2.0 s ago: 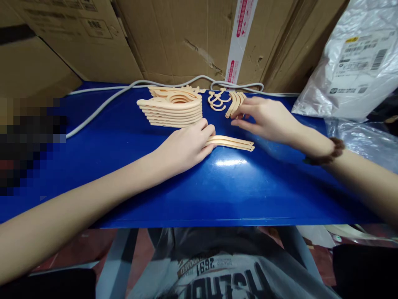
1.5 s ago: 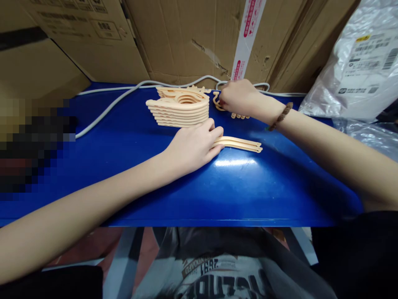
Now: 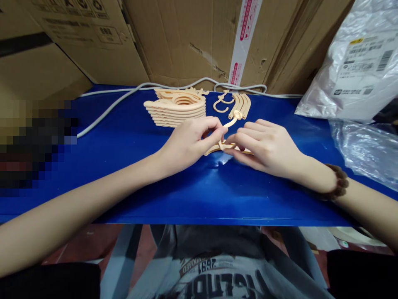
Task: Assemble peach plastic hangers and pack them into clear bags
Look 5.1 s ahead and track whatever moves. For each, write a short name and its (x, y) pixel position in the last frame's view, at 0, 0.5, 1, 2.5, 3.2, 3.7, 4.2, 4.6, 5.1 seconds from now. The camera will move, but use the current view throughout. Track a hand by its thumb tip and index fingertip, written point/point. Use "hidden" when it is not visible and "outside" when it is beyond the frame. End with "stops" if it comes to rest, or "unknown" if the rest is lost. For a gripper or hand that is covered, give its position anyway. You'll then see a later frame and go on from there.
peach plastic hanger arm: (224, 145) (230, 143) (229, 144) (233, 148) (211, 130) (188, 138) (197, 137) (205, 135) (205, 135)
peach plastic hanger arm: (228, 149) (232, 148) (231, 148) (240, 144) stops
peach plastic hanger hook: (229, 125) (223, 137) (234, 127) (248, 114) (246, 115) (246, 120) (243, 117) stops
left hand: (225, 129)/(216, 144) (225, 128)/(215, 147) (215, 148)/(210, 145) (235, 127)/(224, 129) (228, 130)/(209, 141) (220, 148)/(206, 142) (219, 140)/(210, 145) (222, 137)/(216, 143) (224, 137)/(222, 140)
right hand: (228, 149)/(228, 144) (233, 133)/(236, 134) (233, 132)/(236, 134) (229, 128)/(236, 132) (241, 101)/(237, 129) (238, 117)/(234, 122) (236, 124)/(239, 101) (235, 123)/(240, 96) (236, 125)/(232, 108)

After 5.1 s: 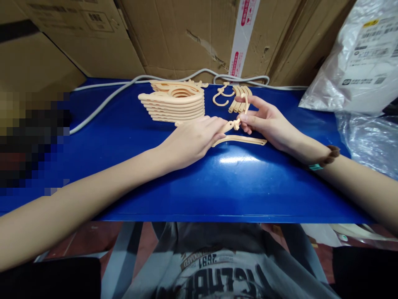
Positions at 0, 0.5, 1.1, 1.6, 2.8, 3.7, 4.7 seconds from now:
peach plastic hanger arm: (204, 130) (202, 130) (198, 130) (195, 134) (195, 149) (195, 152) (195, 146)
peach plastic hanger arm: (240, 139) (240, 139) (240, 139) (240, 139) (244, 135) (250, 137) (250, 136)
peach plastic hanger hook: (246, 107) (246, 108) (247, 107) (245, 109) (223, 100) (229, 104) (227, 107)
left hand: (224, 132)/(222, 135) (224, 134)/(224, 131) (217, 132)/(220, 130) (218, 135)/(223, 128) (225, 122)/(221, 126) (227, 132)/(223, 131) (222, 128)/(226, 128)
right hand: (236, 118)/(232, 101) (236, 121)/(233, 104) (236, 122)/(232, 101) (233, 128)/(229, 95) (227, 140)/(245, 143) (225, 142)/(242, 144) (223, 138)/(240, 141)

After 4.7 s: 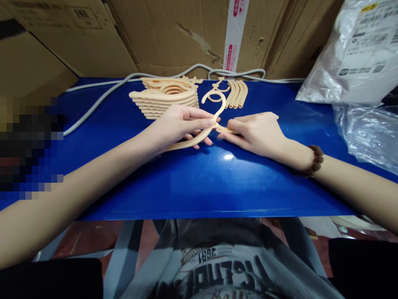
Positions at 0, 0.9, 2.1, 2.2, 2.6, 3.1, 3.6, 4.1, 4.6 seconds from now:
peach plastic hanger arm: (190, 143) (190, 144) (192, 147) (193, 147) (198, 146) (184, 133) (179, 129) (180, 129) (184, 132)
peach plastic hanger arm: (245, 131) (245, 131) (246, 134) (247, 135) (246, 135) (243, 133) (243, 113) (232, 105) (225, 107)
peach plastic hanger hook: (221, 101) (223, 102) (223, 107) (223, 108) (227, 110) (231, 114) (224, 104) (223, 107) (220, 109)
left hand: (216, 123)/(221, 124) (217, 131)/(214, 128) (219, 133)/(216, 133) (219, 134)/(217, 134) (219, 136)/(217, 139) (212, 135)/(211, 133) (216, 131)/(207, 130) (215, 132)/(208, 130) (218, 138)/(213, 134)
right hand: (218, 133)/(237, 137) (219, 141)/(232, 135) (217, 138)/(236, 140) (217, 140)/(236, 141) (218, 143)/(237, 142) (218, 141)/(235, 138) (223, 123)/(227, 119) (224, 122)/(224, 113) (222, 123)/(224, 122)

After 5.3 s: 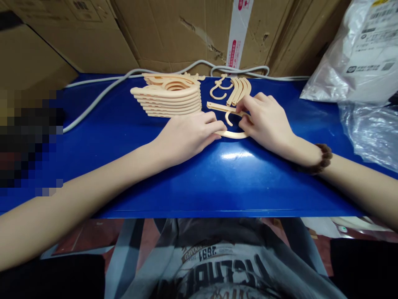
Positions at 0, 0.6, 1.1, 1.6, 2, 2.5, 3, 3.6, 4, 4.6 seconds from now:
peach plastic hanger arm: (227, 134) (235, 136) (237, 135) (237, 135) (237, 135) (237, 135) (237, 137) (221, 138) (217, 138) (235, 135)
peach plastic hanger arm: (230, 110) (240, 117) (241, 116) (241, 116) (241, 116) (241, 116) (240, 116) (240, 116) (243, 112) (246, 107)
peach plastic hanger hook: (229, 119) (233, 124) (233, 123) (233, 123) (233, 123) (233, 123) (231, 123) hidden hidden (241, 112)
small peach plastic clip: hidden hidden hidden hidden hidden (208, 79) (232, 63) (210, 119) (210, 121) (211, 124)
bunch of small peach clips: (196, 78) (196, 78) (202, 81) (208, 84) (213, 87) stops
left hand: (219, 132)/(220, 132) (223, 135)/(233, 129) (224, 135)/(232, 129) (224, 135)/(232, 130) (224, 135)/(232, 131) (222, 133)/(228, 132) (230, 135)/(226, 137) (224, 113)/(217, 128) (218, 116)/(200, 135) (214, 125)/(197, 132)
right hand: (244, 118)/(236, 114) (226, 83)/(217, 78) unknown

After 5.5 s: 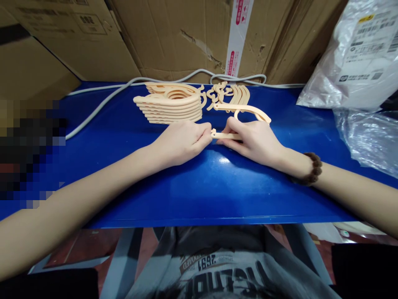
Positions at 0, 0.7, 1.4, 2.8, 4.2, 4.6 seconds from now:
peach plastic hanger arm: (238, 137) (237, 137) (235, 137) (238, 152) (232, 150) (231, 148)
peach plastic hanger arm: (245, 108) (244, 108) (232, 119) (226, 123) (236, 120) (238, 119)
peach plastic hanger hook: (241, 113) (240, 113) hidden (224, 126) (230, 125) (231, 123)
small peach plastic clip: (212, 133) (211, 134) (214, 136) (212, 161) (221, 137) (225, 134)
left hand: (211, 131)/(200, 143) (213, 139)/(203, 140) (212, 138)/(201, 137) (218, 154)/(204, 160) (203, 135)/(225, 141) (222, 152)/(222, 142)
right hand: (217, 139)/(225, 138) (216, 139)/(225, 138) (213, 142)/(228, 140) (243, 101)/(235, 126) (243, 130)/(241, 127) (243, 129)/(240, 127)

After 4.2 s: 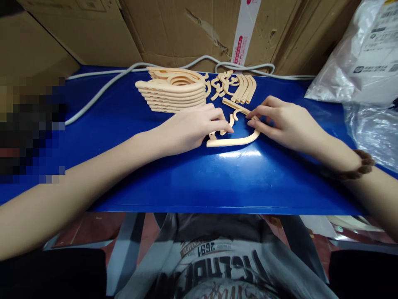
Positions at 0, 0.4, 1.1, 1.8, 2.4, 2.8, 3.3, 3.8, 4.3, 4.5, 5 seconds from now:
peach plastic hanger arm: (236, 142) (235, 140) (234, 136) (215, 140) (206, 126) hidden hidden hidden hidden hidden hidden
peach plastic hanger arm: (243, 110) (245, 109) (241, 111) (237, 134) (216, 143) (223, 150) (221, 149) (221, 149) (221, 149) (221, 149) (226, 144)
peach plastic hanger hook: (236, 115) (238, 113) (236, 114) (225, 128) (221, 131) (218, 137) (216, 136) (216, 136) (216, 136) (216, 136) hidden
small peach plastic clip: (226, 127) (231, 124) (227, 126) (224, 118) (229, 121) (227, 121) (225, 120) (225, 120) (225, 120) (225, 120) (229, 116)
small peach plastic clip: hidden hidden hidden hidden hidden hidden (220, 79) (218, 69) (264, 82) (258, 102) (243, 120)
left hand: (207, 125)/(229, 132) (226, 143)/(227, 134) (221, 135)/(227, 134) (217, 123)/(216, 122) (213, 124)/(216, 122) (210, 121)/(210, 128) (210, 120)/(211, 127) (211, 119)/(211, 126) (206, 119)/(207, 126) (213, 121)/(211, 126) (233, 148)/(230, 146)
right hand: (249, 122)/(246, 119) (248, 121)/(245, 119) (247, 122)/(243, 109) (236, 153)/(224, 138) (239, 141)/(232, 135) (235, 102)/(234, 101) (215, 77)/(226, 70) (208, 57)/(211, 55) (253, 81)/(262, 81) (253, 106)/(254, 104) (243, 123)/(243, 129)

